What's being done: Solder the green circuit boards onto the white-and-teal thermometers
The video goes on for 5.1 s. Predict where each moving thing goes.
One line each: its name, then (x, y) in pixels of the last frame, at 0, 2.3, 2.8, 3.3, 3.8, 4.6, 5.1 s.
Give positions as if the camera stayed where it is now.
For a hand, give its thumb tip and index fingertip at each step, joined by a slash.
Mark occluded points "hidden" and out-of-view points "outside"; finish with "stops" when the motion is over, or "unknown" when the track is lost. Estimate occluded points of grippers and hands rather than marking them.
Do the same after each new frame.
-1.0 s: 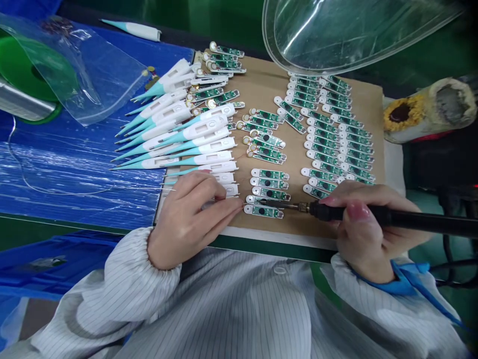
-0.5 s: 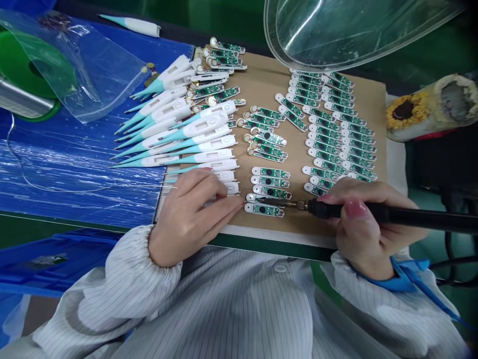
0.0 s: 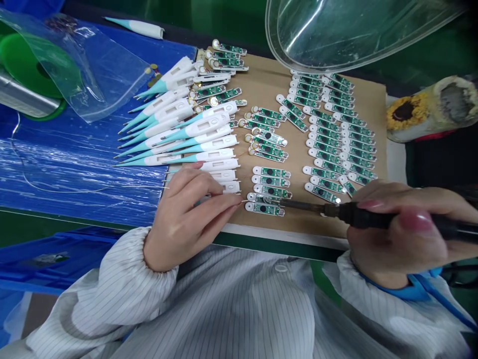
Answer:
black soldering iron: (388, 219) hidden hidden (385, 200) (354, 232) (334, 232) (329, 235)
white-and-teal thermometer: (140, 27) (140, 27) (151, 32) (248, 121) (284, 198) (268, 202) (261, 209)
left hand: (232, 202)/(241, 202) (152, 58)/(156, 66) (146, 31)/(157, 29) unknown

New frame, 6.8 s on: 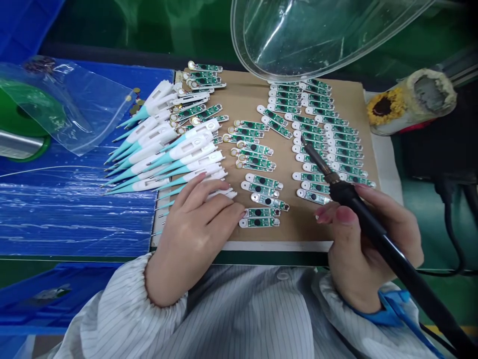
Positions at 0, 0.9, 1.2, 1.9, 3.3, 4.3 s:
black soldering iron: (373, 231) (328, 241) (327, 240) (330, 244) (327, 245) hidden
white-and-teal thermometer: (160, 234) (168, 227) stops
left hand: (237, 213)/(243, 212) (247, 223)/(254, 223) (246, 222)/(255, 222) (247, 222)/(256, 223) (246, 221)/(253, 223) (238, 211)/(240, 213)
right hand: (334, 207)/(357, 187) (267, 229)/(289, 206) (267, 230)/(289, 207) stops

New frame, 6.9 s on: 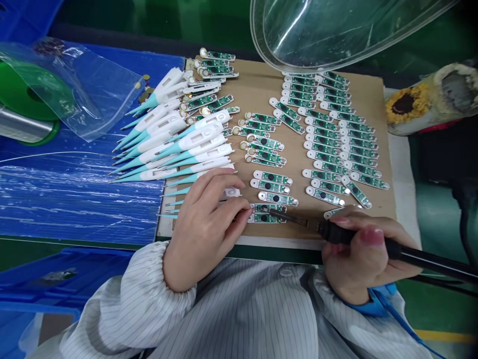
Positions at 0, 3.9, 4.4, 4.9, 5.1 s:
black soldering iron: (377, 245) (328, 218) (329, 222) (331, 225) (331, 231)
white-and-teal thermometer: hidden (250, 203) (282, 203) (271, 208) (269, 215)
left hand: (245, 207)/(250, 209) (284, 221)/(267, 223) (260, 162)/(266, 164) (248, 166)/(271, 166) unknown
right hand: (357, 224)/(337, 227) (272, 226)/(297, 200) unknown

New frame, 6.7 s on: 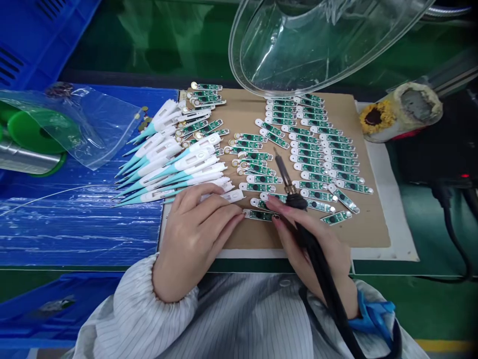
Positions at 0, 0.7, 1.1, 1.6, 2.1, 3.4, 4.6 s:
black soldering iron: (314, 254) (350, 250) (383, 238) (362, 255) (357, 254) (370, 252) (360, 254)
green circuit board: (261, 215) (266, 222) stops
green circuit board: (264, 204) (271, 213) stops
left hand: (235, 213)/(242, 211) (248, 210)/(253, 209) (247, 211)/(251, 212) (242, 218)/(245, 221) (241, 219)/(246, 223) (241, 225)/(250, 227) (246, 221)/(251, 224)
right hand: (272, 227)/(273, 206) (303, 225)/(312, 203) (368, 228)/(358, 207) (348, 236)/(325, 232) (340, 236)/(324, 231) (366, 239)/(336, 234) (342, 235)/(324, 232)

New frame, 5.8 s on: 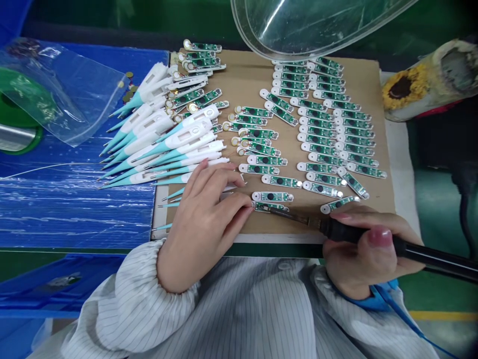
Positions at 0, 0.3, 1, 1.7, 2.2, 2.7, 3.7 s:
black soldering iron: (377, 241) (359, 228) (326, 204) (314, 202) (305, 184) (313, 192) (366, 200)
white-and-teal thermometer: (166, 226) (168, 221) (183, 211) (183, 211) (183, 211) (183, 211) hidden
green circuit board: (282, 182) (282, 182) (287, 178) (274, 183) (266, 170) (267, 166) hidden
left hand: (247, 204)/(250, 208) (255, 207)/(260, 195) (283, 209)/(279, 163) (276, 185)/(269, 137) (112, 63)/(121, 70) (100, 25)/(111, 33) (250, 187)/(266, 187)

